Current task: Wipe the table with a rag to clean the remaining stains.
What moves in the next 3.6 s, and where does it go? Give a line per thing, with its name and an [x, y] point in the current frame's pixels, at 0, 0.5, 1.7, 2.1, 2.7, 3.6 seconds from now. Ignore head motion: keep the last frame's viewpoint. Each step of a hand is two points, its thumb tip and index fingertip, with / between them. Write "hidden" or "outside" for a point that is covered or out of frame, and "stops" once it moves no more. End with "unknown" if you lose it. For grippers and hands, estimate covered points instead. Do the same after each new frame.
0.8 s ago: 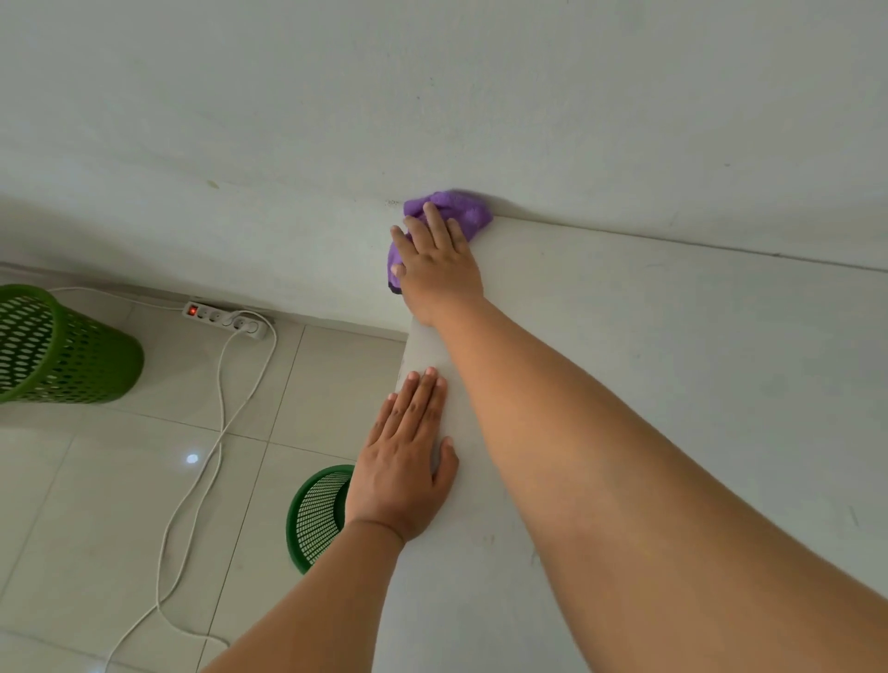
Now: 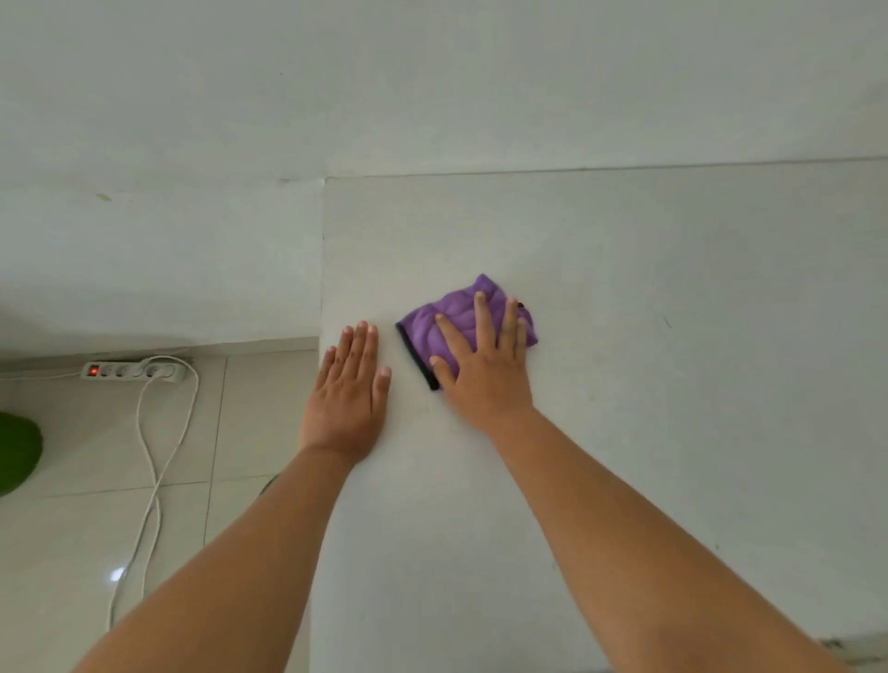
purple rag with black trim: [465, 330] [436, 537] outside [487, 588] [471, 287] [422, 212]
left hand: [382, 368]/[367, 325] [378, 649]/[361, 561] outside [416, 542]/[475, 563] [454, 318]/[409, 292] [405, 223]/[386, 191]
right hand: [438, 356]/[446, 319] [395, 581]/[404, 513] outside [502, 587]/[540, 498] [476, 263]/[509, 218] [438, 204]/[443, 178]

